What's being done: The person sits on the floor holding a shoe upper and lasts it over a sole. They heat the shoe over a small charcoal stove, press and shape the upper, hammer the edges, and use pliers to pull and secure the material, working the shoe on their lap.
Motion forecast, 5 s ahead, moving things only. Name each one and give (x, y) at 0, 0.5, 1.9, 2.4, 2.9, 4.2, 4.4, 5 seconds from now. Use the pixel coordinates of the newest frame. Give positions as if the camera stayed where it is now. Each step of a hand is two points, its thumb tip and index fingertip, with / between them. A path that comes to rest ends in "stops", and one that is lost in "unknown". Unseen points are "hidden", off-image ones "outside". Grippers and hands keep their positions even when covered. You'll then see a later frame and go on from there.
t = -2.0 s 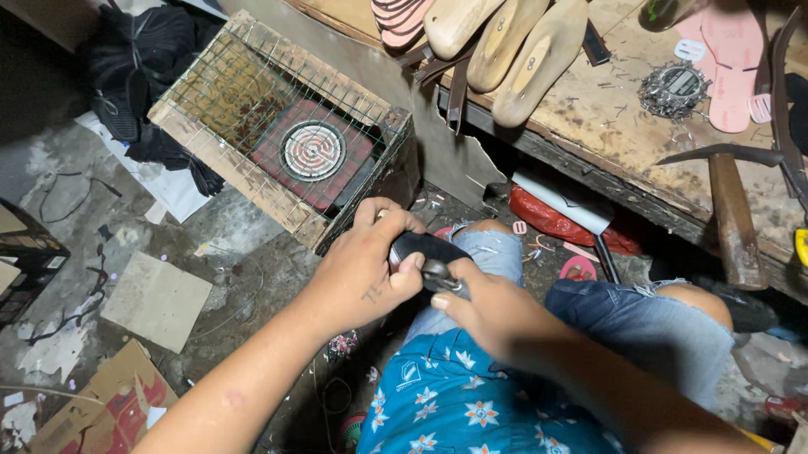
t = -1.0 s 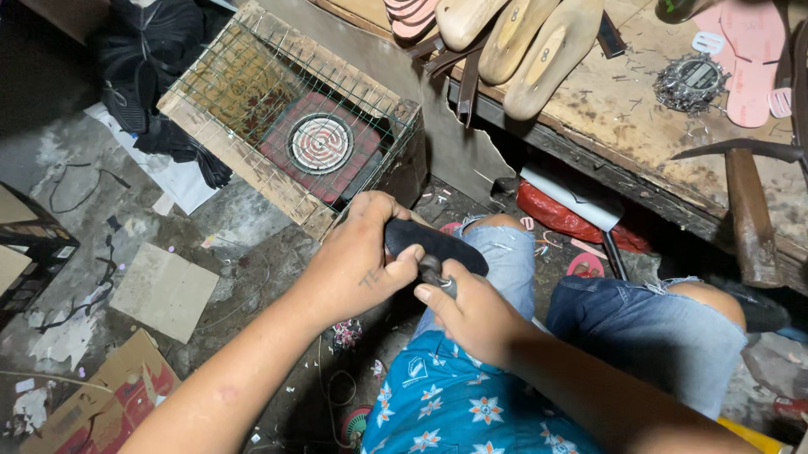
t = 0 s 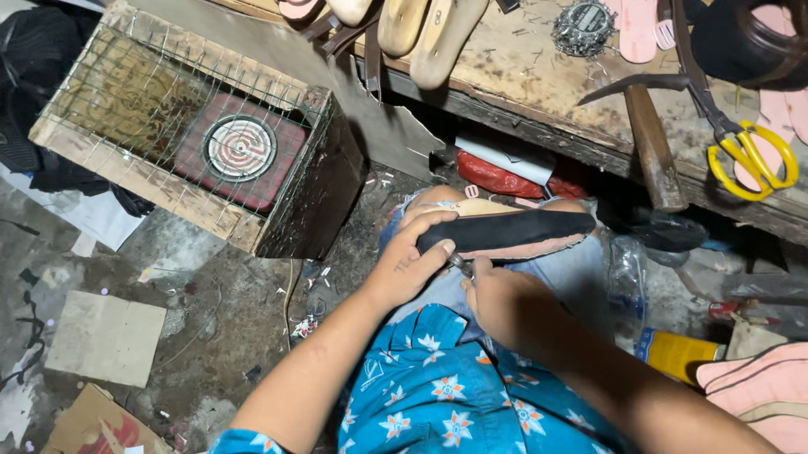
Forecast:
black shoe on a wooden last: (505, 232) (509, 231) (522, 232) (526, 226) (520, 230) (489, 242) (477, 267) (540, 278)
metal pincers with grey handles: (468, 272) (479, 297) (548, 336) (548, 336) (548, 336) (548, 336) (565, 344) (705, 307)
cobbler's hammer with wooden handle: (648, 130) (648, 130) (654, 123) (547, 249) (554, 245) (644, 129) (648, 139) (648, 139)
left hand: (449, 248)/(454, 219) (456, 245)/(453, 215) (487, 242)/(466, 207) (480, 257)/(472, 201) (479, 262)/(470, 205) (461, 246)/(455, 179) (465, 234)/(470, 172) (569, 266)/(568, 189)
right hand: (470, 289)/(482, 277) (474, 281)/(462, 293) (637, 181)/(667, 157) (545, 276)/(557, 276) (553, 290)/(559, 275) (622, 198)/(651, 175) (549, 364)/(562, 322) (671, 320)/(669, 277)

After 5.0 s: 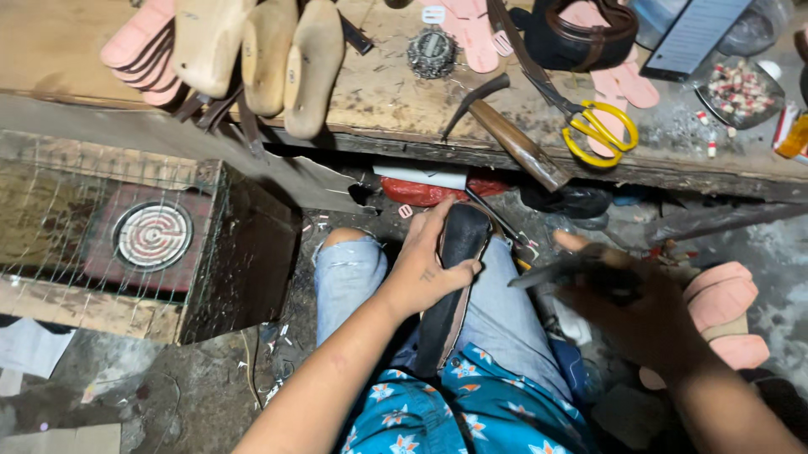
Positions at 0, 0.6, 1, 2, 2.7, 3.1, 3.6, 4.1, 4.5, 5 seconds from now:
black shoe on a wooden last: (451, 288) (463, 280) (481, 245) (471, 241) (477, 240) (461, 273) (450, 294) (437, 298) (431, 300) (419, 296)
metal pincers with grey handles: (581, 276) (527, 259) (522, 257) (516, 259) (511, 261) (505, 270) (477, 308) (466, 309) (472, 302) (462, 304)
left hand: (472, 269)/(451, 199) (491, 279)/(499, 216) (494, 255)/(497, 215) (492, 259)/(501, 230) (497, 257)/(505, 235) (478, 267)/(487, 241) (456, 296)/(461, 269) (446, 302)/(448, 273) (442, 301)/(434, 264) (429, 300)/(424, 261)
right hand: (569, 293)/(559, 253) (525, 269)/(528, 260) (521, 270)/(523, 259) (514, 277)/(520, 265) (513, 265)/(522, 268) (498, 290)/(506, 275) (484, 304)/(484, 299) (478, 309)/(481, 306) (469, 333)/(472, 315) (461, 333)/(450, 306)

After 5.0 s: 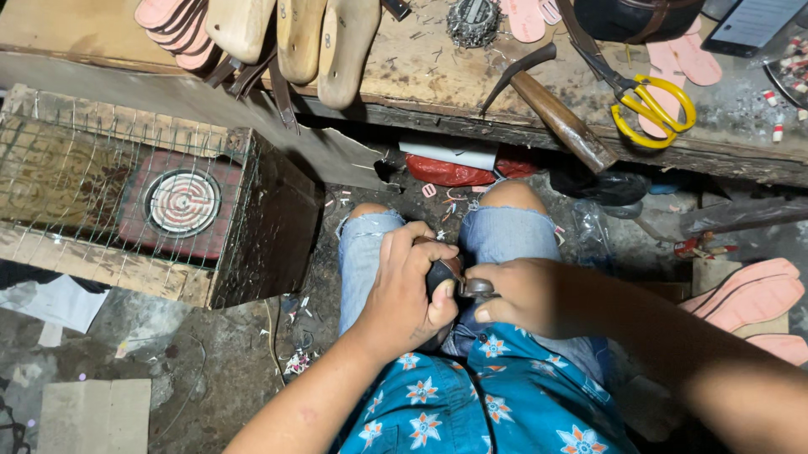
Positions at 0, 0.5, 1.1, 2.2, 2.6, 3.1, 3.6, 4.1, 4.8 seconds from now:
black shoe on a wooden last: (443, 280) (445, 285) (442, 284) (434, 228) (431, 229) (432, 233) (427, 226) (427, 226) (439, 212)
metal pincers with grey handles: (486, 290) (482, 294) (536, 342) (557, 334) stops
cobbler's hammer with wooden handle: (553, 111) (553, 111) (553, 111) (591, 235) (565, 229) (730, 213) (549, 235) (562, 237) (648, 209)
left hand: (452, 285)/(449, 245) (457, 288)/(455, 252) (460, 276)/(443, 222) (488, 255)/(474, 192) (488, 257)/(475, 193) (487, 257)/(462, 191) (482, 250)/(467, 195) (474, 248)/(459, 195) (477, 242)/(453, 179)
right hand: (483, 319)/(472, 291) (487, 312)/(494, 296) (525, 356)/(523, 320) (581, 261)/(596, 256) (574, 265)/(589, 244) (592, 261)/(609, 261) (555, 272)/(576, 264) (574, 287)/(584, 270) (621, 264)/(650, 202)

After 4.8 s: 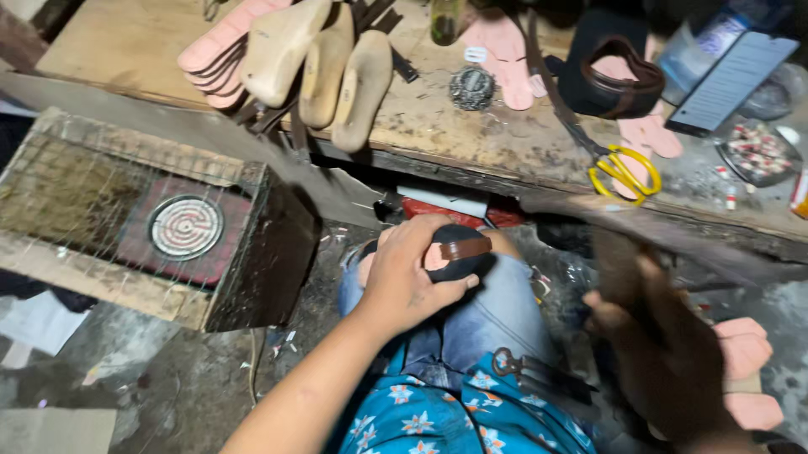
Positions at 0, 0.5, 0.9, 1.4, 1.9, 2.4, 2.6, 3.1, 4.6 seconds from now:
black shoe on a wooden last: (436, 256) (415, 270) (398, 272) (389, 280) (382, 311) (386, 305) (379, 311) (378, 327) (381, 339)
cobbler's hammer with wooden handle: (619, 265) (510, 326) (499, 307) (502, 289) (471, 269) (438, 270) (438, 290) (435, 307) (407, 304)
left hand: (469, 286)/(451, 227) (441, 302)/(413, 237) (428, 298)/(396, 239) (418, 310)/(384, 244) (357, 228)/(385, 247) (336, 224)/(377, 228) (338, 255)/(374, 238) (348, 276)/(363, 265) (410, 368)/(366, 282)
right hand: (598, 313)/(622, 260) (527, 361)/(523, 328) (517, 351)/(501, 299) (536, 343)/(534, 286) (493, 312)/(487, 249) (456, 304)/(450, 252) (451, 324)/(447, 276) (457, 347)/(445, 288) (418, 346)/(406, 297)

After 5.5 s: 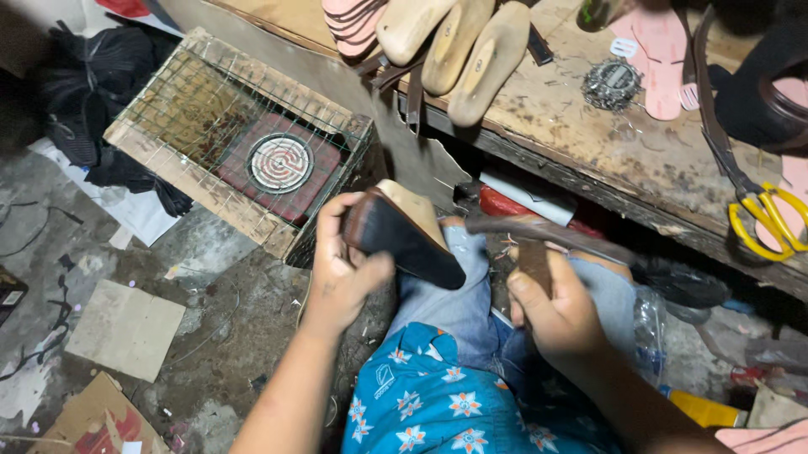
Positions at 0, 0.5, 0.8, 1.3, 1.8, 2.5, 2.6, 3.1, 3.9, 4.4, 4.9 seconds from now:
black shoe on a wooden last: (401, 235) (390, 243) (399, 242) (398, 251) (406, 247) (448, 265) (439, 270) (418, 245) (479, 263) (499, 271) (469, 260)
metal pincers with grey handles: hidden hidden hidden hidden hidden hidden hidden hidden (512, 326) (536, 335) (522, 339)
cobbler's hammer with wooden handle: (534, 265) (481, 291) (575, 232) (434, 244) (657, 189) (673, 200) stops
left hand: (392, 257)/(364, 189) (299, 196)/(342, 189) (329, 175)/(351, 178) (343, 191)/(359, 194) (349, 228)/(355, 231) (452, 286)/(458, 241) (452, 272)/(450, 232) (419, 253)/(413, 202) (477, 249)/(504, 226) (498, 269)/(520, 245) (485, 236)/(492, 227)
right hand: (514, 280)/(507, 259) (475, 316)/(477, 317) (555, 306)/(566, 295) (438, 275)/(437, 248) (654, 224)/(677, 185) (480, 332)/(481, 264) (472, 336)/(469, 268) (583, 392)/(596, 335) (515, 337)/(486, 314) (525, 330)/(510, 340) (495, 339)/(515, 361)

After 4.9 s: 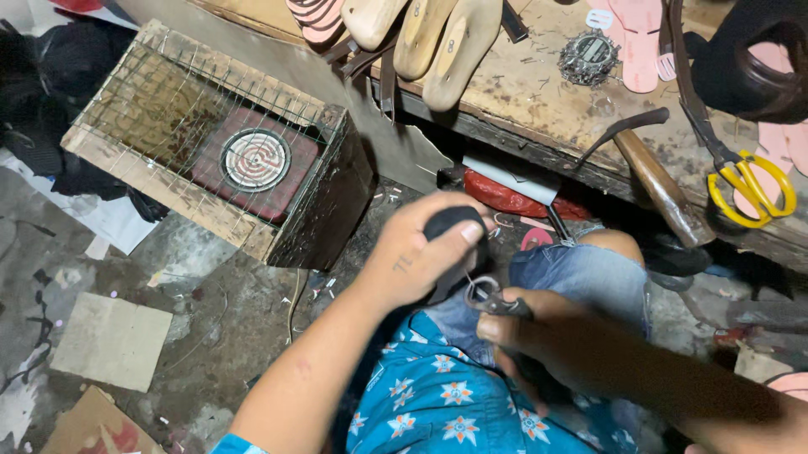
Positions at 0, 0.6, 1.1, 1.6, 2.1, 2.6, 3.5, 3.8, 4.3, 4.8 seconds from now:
black shoe on a wooden last: (452, 250) (449, 222) (511, 236) (524, 247) (519, 254) (521, 252) (521, 238) (519, 234) (523, 262) (523, 250)
metal pincers with grey handles: (510, 325) (544, 105) (552, 118) stops
cobbler's hammer with wooden handle: (654, 175) (654, 175) (653, 162) (657, 290) (613, 245) (646, 294) (616, 288) (620, 286) (631, 274) (615, 304)
left hand: (466, 224)/(474, 214) (463, 249)/(445, 199) (525, 257)/(550, 216) (520, 276)/(525, 230) (528, 279)/(528, 234) (525, 273)/(521, 239) (530, 241)/(505, 225) (526, 246)/(513, 210) (504, 300)/(525, 225) (496, 277)/(520, 219)
right hand: (483, 327)/(505, 347) (530, 123)/(554, 85) (640, 187)/(661, 158) (612, 296)/(627, 274) (588, 264)/(608, 261) (615, 298)/(615, 284) (581, 294)/(586, 269) (587, 289)/(603, 281) (598, 291)/(605, 257) (594, 322)/(602, 290)

